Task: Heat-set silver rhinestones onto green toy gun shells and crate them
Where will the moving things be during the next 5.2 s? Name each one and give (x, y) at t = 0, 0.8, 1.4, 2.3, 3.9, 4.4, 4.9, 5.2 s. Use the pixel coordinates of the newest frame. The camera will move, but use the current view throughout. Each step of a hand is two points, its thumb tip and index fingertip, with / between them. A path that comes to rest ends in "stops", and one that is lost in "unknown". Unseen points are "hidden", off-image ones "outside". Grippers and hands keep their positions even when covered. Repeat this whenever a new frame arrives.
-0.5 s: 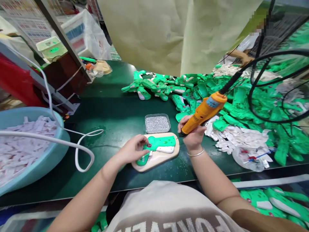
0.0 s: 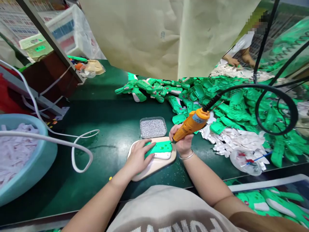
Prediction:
orange electric pen tool: (191, 124) (190, 130) (174, 137) (135, 134) (204, 125) (209, 117) stops
green and white toy gun: hidden hidden hidden hidden hidden hidden (226, 215) (247, 214)
left hand: (151, 152)/(155, 143) (153, 156)/(156, 143) (153, 157)/(156, 145) (142, 164)/(141, 145) (150, 160)/(149, 143) unknown
right hand: (190, 133)/(174, 132) (192, 143)/(166, 139) (180, 145)/(158, 146) (152, 141)/(138, 144) (198, 143)/(192, 132) unknown

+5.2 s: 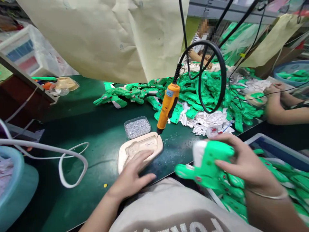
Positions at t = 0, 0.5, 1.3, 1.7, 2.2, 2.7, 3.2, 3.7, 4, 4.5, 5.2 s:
green and white toy gun: (207, 165) (138, 150) stops
left hand: (154, 174)/(154, 155) (139, 155)/(135, 141) (134, 131)/(136, 133) (136, 130)/(139, 130) (139, 139)/(141, 141) (144, 146)/(146, 147) (136, 131)/(137, 132) (136, 129)/(137, 131) (134, 128)/(137, 129) (145, 149)/(146, 151) (136, 131)/(137, 131)
right hand: (208, 157)/(206, 142) (152, 147)/(149, 138) (143, 125)/(141, 128) (152, 135)/(150, 137) (156, 139)/(152, 140) (156, 140)/(152, 141) (141, 126)/(140, 128) (142, 126)/(141, 128) (153, 143)/(153, 145) (157, 149)/(154, 152) (141, 126)/(141, 128)

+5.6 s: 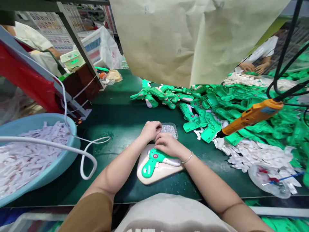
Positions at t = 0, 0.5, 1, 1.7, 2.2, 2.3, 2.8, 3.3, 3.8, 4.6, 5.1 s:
orange electric pen tool: (251, 116) (251, 116) (244, 123) (207, 125) (205, 129) (224, 137) (210, 138) (186, 128) (194, 142) (167, 131) (175, 140)
left hand: (159, 128)/(161, 129) (153, 158)/(153, 158) (150, 164)/(151, 155) (164, 130)/(166, 132) (156, 143)/(158, 143) (152, 149)/(152, 148) (147, 169)/(148, 171) (149, 172)/(149, 169) (148, 169)/(150, 168) (154, 165)/(152, 147) (153, 167)/(153, 148)
right hand: (155, 143)/(156, 146) (154, 153)/(151, 153) (228, 136)/(231, 126) (216, 134)/(190, 135) (217, 137)/(189, 139) (221, 143)/(190, 145) (214, 148)/(184, 148) (194, 138)/(172, 141) (194, 151)/(170, 155) (164, 136)/(150, 145) (171, 149)/(153, 156)

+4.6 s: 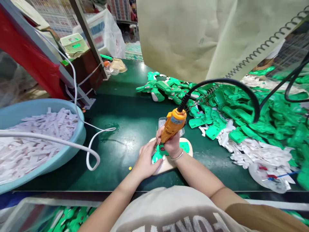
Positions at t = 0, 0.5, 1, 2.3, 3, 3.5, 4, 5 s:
orange electric pen tool: (172, 125) (180, 135) (175, 137) (238, 119) stops
green and white toy gun: hidden hidden hidden hidden hidden outside (168, 147) (171, 147)
left hand: (159, 157)/(157, 139) (158, 159)/(159, 140) (153, 164)/(155, 143) unknown
right hand: (177, 127)/(160, 136) (186, 139)/(164, 147) (184, 142)/(161, 148) unknown

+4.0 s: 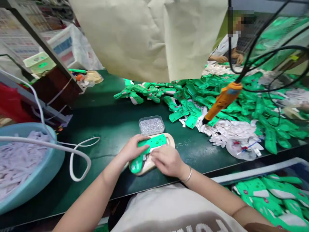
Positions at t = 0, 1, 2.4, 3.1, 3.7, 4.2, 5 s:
left hand: (150, 146)/(151, 139) (148, 125)/(151, 127) (150, 127)/(151, 127) (148, 123)/(150, 123) (156, 150)/(157, 150) (151, 127)/(153, 127) (141, 131)/(145, 131)
right hand: (152, 159)/(149, 156) (154, 124)/(153, 126) (156, 124)/(155, 126) (155, 125)/(154, 127) (162, 125)/(157, 126) (166, 148)/(166, 151) (155, 124)/(153, 126)

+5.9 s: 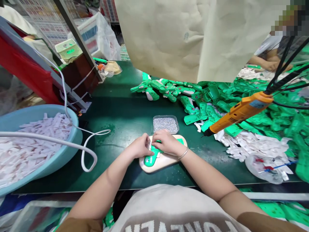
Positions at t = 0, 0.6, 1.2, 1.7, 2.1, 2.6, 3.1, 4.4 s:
orange electric pen tool: (240, 112) (240, 112) (220, 110) (209, 116) (212, 135) (195, 119) (192, 118) (164, 127)
left hand: (151, 154)/(147, 143) (163, 126)/(165, 126) (162, 121)/(162, 126) (151, 143)/(151, 145) (146, 156)/(147, 159) (148, 157)/(149, 161) (148, 164)/(150, 163) (147, 172)/(152, 161)
right hand: (152, 144)/(153, 146) (229, 125)/(239, 121) (218, 129)/(194, 124) (210, 130)/(190, 128) (207, 149)/(187, 145) (197, 133)/(176, 130) (197, 132)/(175, 132) (174, 139)/(156, 139)

